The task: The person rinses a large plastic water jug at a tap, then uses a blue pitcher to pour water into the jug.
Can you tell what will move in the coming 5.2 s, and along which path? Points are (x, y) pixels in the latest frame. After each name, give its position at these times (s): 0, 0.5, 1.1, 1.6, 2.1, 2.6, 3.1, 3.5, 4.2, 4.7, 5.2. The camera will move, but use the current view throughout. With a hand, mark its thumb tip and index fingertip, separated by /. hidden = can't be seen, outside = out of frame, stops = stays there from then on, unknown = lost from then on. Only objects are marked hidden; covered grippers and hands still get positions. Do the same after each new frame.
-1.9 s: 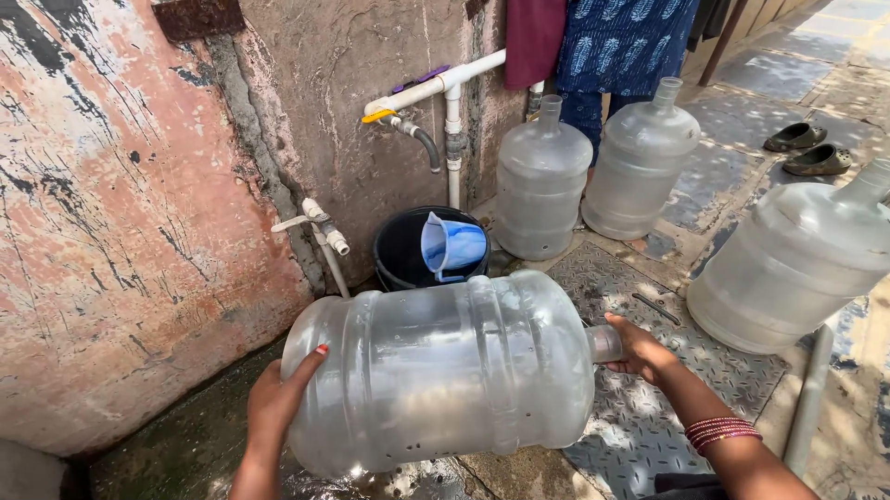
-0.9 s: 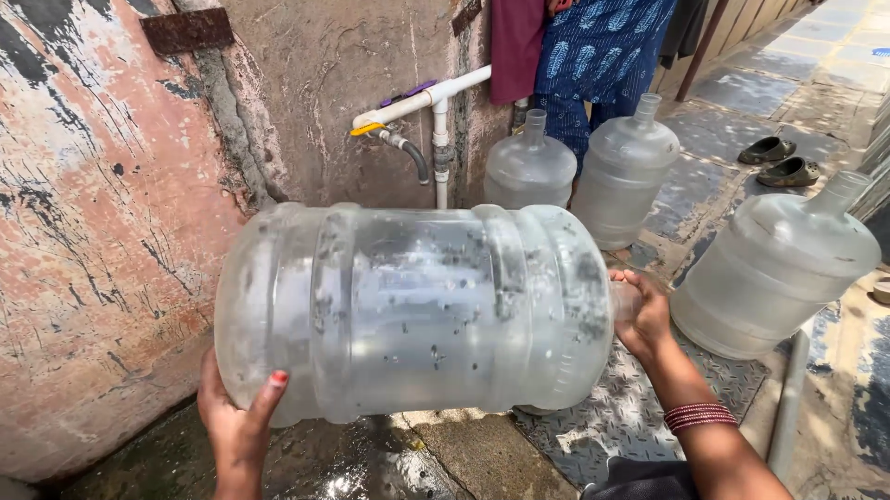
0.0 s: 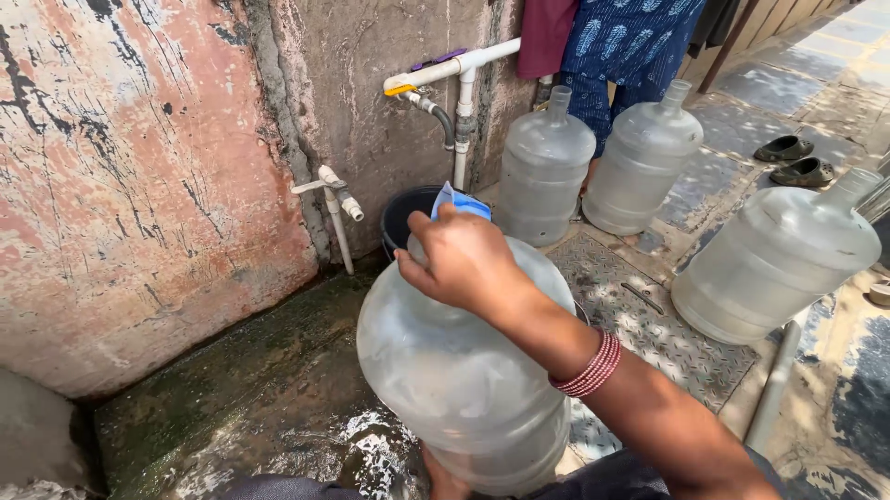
large clear plastic water jug: (470, 372) (462, 345) (508, 327) (545, 299) (530, 367) (515, 359) (508, 356) (510, 356) (498, 315) (503, 313) (521, 238)
left hand: (419, 425)/(436, 411) (378, 428)/(392, 403) (391, 409)/(407, 389) (367, 389)/(400, 370) (398, 401)/(422, 390) (393, 404)/(419, 388) (390, 408)/(415, 393) (393, 409)/(418, 394) (348, 398)/(358, 372) (365, 391)/(373, 363) (304, 352)/(299, 295)
right hand: (401, 254)/(423, 234) (467, 246)/(476, 229) (553, 235)/(560, 212) (732, 201)/(734, 171) (618, 249)/(619, 248) (595, 245)/(596, 238) (556, 245)/(566, 242) (556, 247)/(566, 244) (712, 252)/(698, 257) (714, 248)/(699, 251) (880, 224)/(836, 220)

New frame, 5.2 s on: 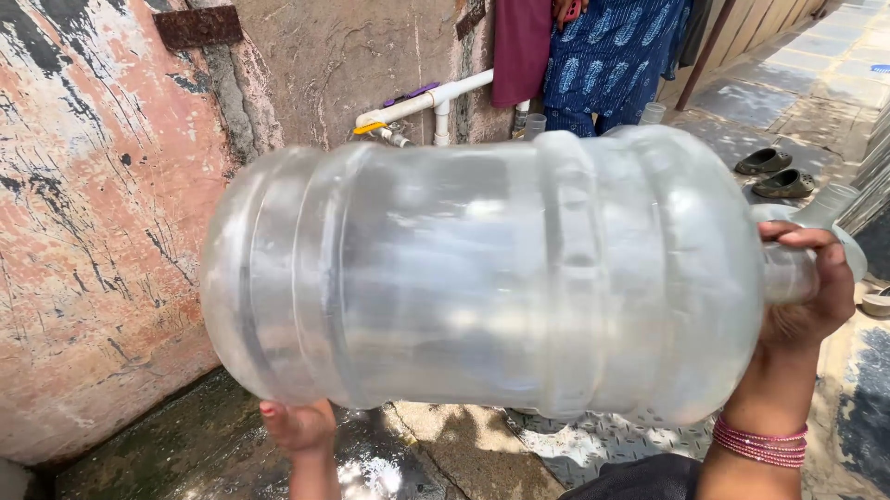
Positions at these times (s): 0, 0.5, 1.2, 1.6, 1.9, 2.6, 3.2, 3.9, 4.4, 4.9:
large clear plastic water jug: (484, 274) (380, 325) (412, 303) (383, 365) (375, 253) (371, 321) (396, 319) (391, 269) (366, 329) (390, 333)
left hand: (264, 401)/(264, 338) (266, 302)/(219, 302) (311, 348)/(222, 247) (282, 316)/(237, 300) (191, 352)/(146, 241) (261, 300)/(208, 285) (292, 307)/(246, 300) (276, 318)/(222, 281) (245, 313)/(203, 313) (259, 319)/(210, 324)
right hand: (835, 249)/(793, 246) (561, 329)/(545, 361) (584, 306)/(556, 304) (551, 334)/(539, 356) (602, 285)/(581, 277) (548, 321)/(529, 348) (578, 326)/(557, 332) (603, 283)/(576, 275) (563, 304)/(552, 310) (585, 289)/(590, 266)

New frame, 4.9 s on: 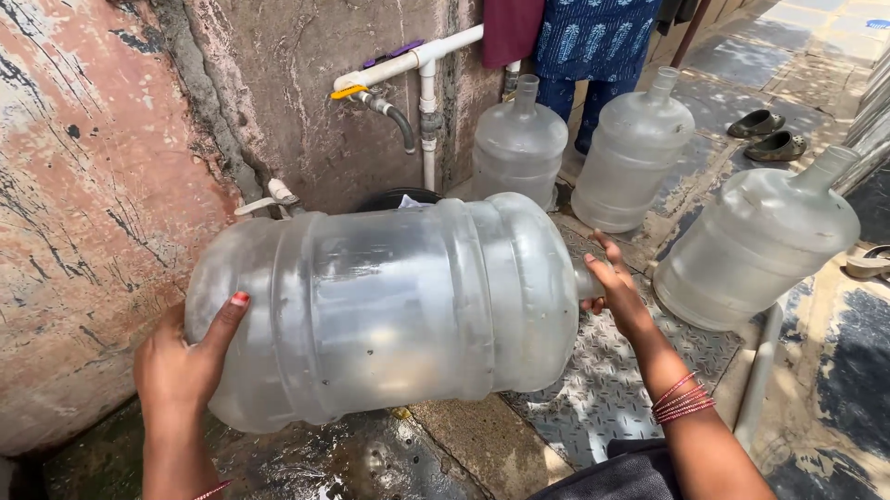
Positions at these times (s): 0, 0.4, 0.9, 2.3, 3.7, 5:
large clear plastic water jug: (387, 311) (394, 310) (398, 307) (400, 320) (416, 319) (408, 325)
left hand: (244, 303)/(192, 309) (249, 303)/(205, 313) (254, 303)/(217, 318) (264, 306)/(221, 329) (277, 300)/(233, 318) (277, 305)/(239, 327)
right hand: (590, 258)/(594, 233) (588, 256)/(590, 231) (588, 255)/(589, 231) (584, 259)/(616, 247) (587, 267)/(623, 254) (591, 269)/(601, 287)

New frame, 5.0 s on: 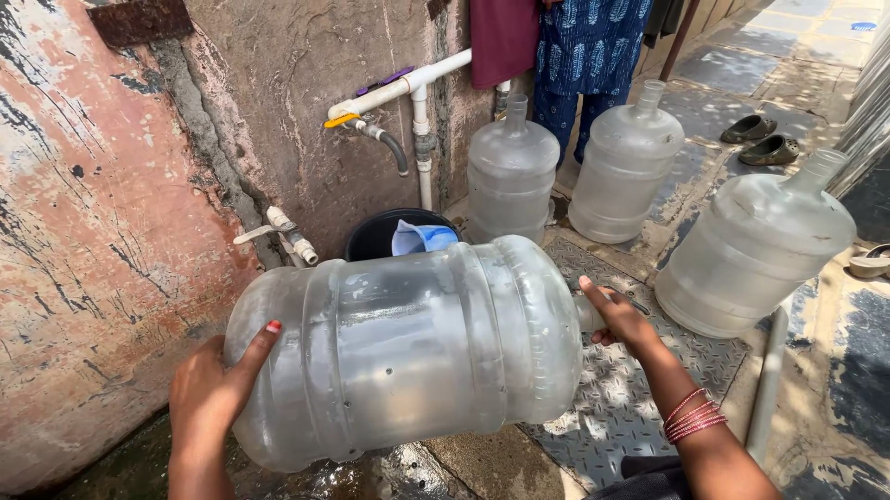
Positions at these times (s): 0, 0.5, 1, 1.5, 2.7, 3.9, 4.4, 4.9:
large clear plastic water jug: (406, 347) (389, 335) (375, 315) (382, 346) (368, 346) (375, 356) (382, 349) (372, 347)
left hand: (273, 332)/(237, 356) (266, 331)/(201, 328) (209, 343)/(199, 329) (240, 341)/(211, 349) (250, 351)/(218, 360) (237, 345)/(203, 352) (216, 335)/(197, 348) (207, 339)/(180, 359)
right hand: (587, 283)/(598, 300) (582, 287)/(571, 304) (575, 279)/(554, 287) (564, 287)/(554, 308) (548, 284)/(538, 291) (554, 293)/(545, 298) (584, 282)/(570, 295) (553, 266)/(547, 277)

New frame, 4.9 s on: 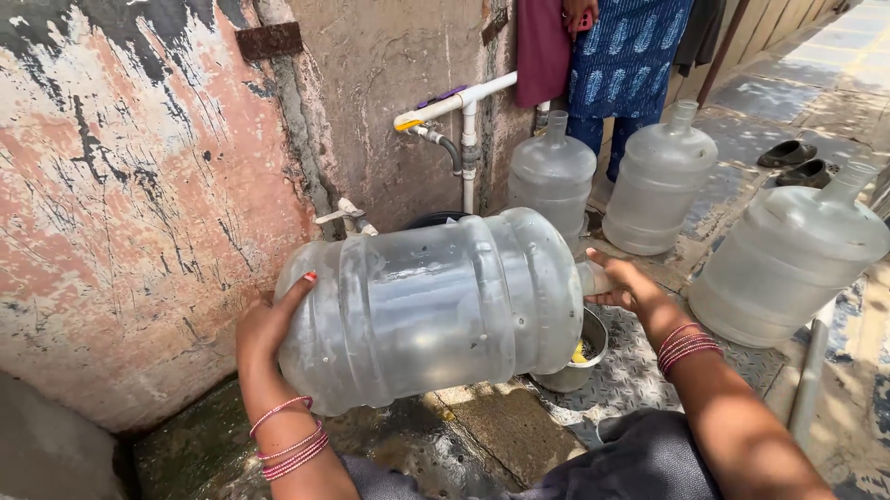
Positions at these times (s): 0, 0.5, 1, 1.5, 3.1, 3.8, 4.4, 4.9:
large clear plastic water jug: (431, 308) (410, 324) (410, 264) (481, 234) (580, 203) (609, 189) (617, 154) (640, 145)
left hand: (311, 281)/(283, 302) (309, 296)/(288, 313) (305, 248)/(253, 238) (442, 273)/(363, 181) unknown
right hand: (590, 252)/(584, 264) (558, 273)/(557, 287) (571, 232)/(558, 245) (558, 259)/(546, 260) (586, 273)/(576, 278) (544, 289)/(551, 280) (553, 291)/(557, 282) (565, 289)/(566, 280)

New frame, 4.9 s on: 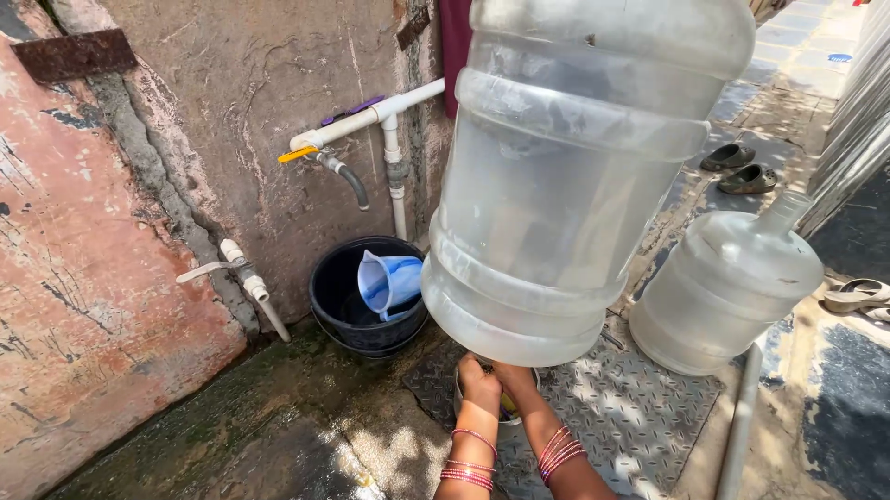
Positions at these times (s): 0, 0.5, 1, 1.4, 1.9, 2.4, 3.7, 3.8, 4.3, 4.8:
large clear plastic water jug: (570, 174) (512, 186) (518, 191) (543, 168) (599, 207) (604, 208) (555, 194) (543, 207) (578, 236) (587, 236)
left hand: (473, 338)/(484, 326) (485, 333)/(495, 325) (486, 346)/(497, 338) (488, 320)/(504, 309) (479, 359)/(494, 347) (501, 333)/(516, 324) (479, 327)/(495, 319) (483, 326)/(498, 320) (514, 355)/(511, 351) (502, 335)/(496, 326)
right hand: (487, 340)/(491, 327) (485, 342)/(492, 328) (489, 355)/(493, 342) (488, 306)/(494, 288) (489, 365)/(498, 351) (510, 331)/(521, 317) (496, 333)/(502, 323) (494, 337)/(499, 327) (521, 334)/(526, 323) (527, 337)/(533, 321)

